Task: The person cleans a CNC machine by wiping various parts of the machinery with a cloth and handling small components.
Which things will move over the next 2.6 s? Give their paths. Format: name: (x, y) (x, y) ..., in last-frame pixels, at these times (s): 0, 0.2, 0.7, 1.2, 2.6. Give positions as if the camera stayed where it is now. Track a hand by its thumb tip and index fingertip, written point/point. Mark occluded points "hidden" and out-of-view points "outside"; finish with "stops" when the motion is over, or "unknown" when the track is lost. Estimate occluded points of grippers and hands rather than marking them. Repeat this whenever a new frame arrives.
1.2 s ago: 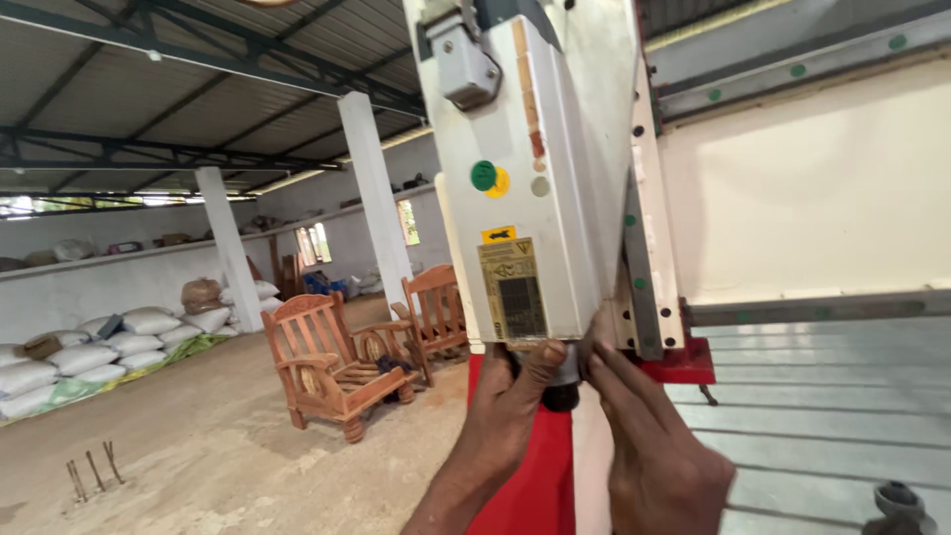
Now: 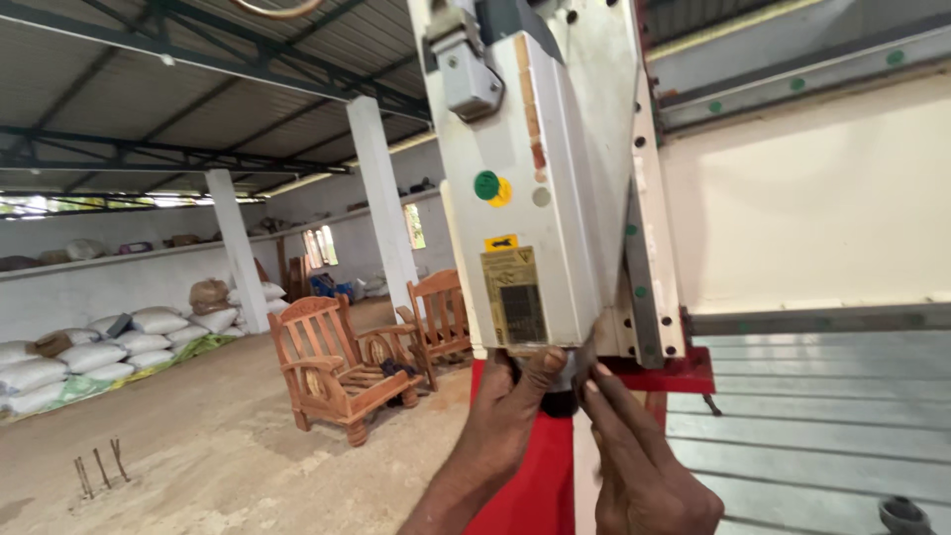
small dark grey cloth: (584, 361) (579, 358) (561, 362) (557, 361) (568, 361)
left hand: (547, 350)/(555, 323) (546, 349)/(555, 325) (506, 368)/(523, 333) (501, 372)/(522, 343) (549, 375)/(549, 372)
right hand: (594, 406)/(587, 367) (590, 405)/(582, 369) (580, 410)/(566, 372) (575, 408)/(562, 374) (585, 400)/(577, 366)

